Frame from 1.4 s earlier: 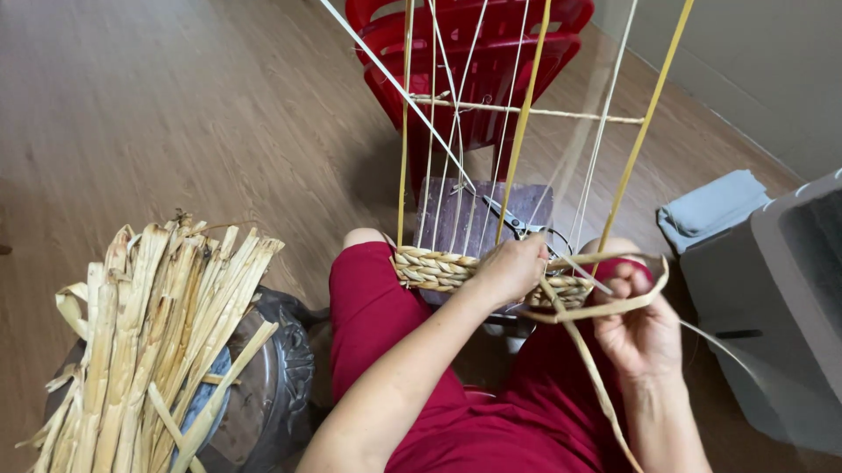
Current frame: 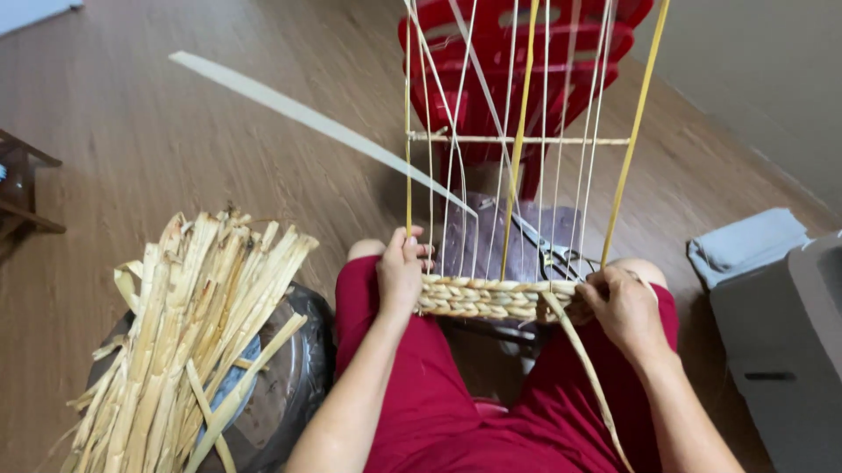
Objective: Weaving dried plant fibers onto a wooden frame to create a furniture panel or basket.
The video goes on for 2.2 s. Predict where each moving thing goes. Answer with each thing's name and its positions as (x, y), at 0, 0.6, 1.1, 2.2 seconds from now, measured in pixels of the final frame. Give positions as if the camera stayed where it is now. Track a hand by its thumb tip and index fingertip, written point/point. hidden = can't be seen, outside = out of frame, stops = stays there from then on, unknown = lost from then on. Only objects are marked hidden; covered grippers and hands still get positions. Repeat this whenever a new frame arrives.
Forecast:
dried fiber weaving strand: (634, 277) (646, 284) (633, 306) (592, 292)
dried fiber weaving strand: (591, 372) (591, 372) (575, 309) (626, 327)
left hand: (409, 238)/(419, 232) (460, 259)/(460, 233) (561, 265)/(555, 255) (576, 280)/(578, 274)
right hand: (582, 288)/(592, 287) (592, 297)/(595, 284) (579, 331)/(590, 319) (604, 293)/(619, 286)

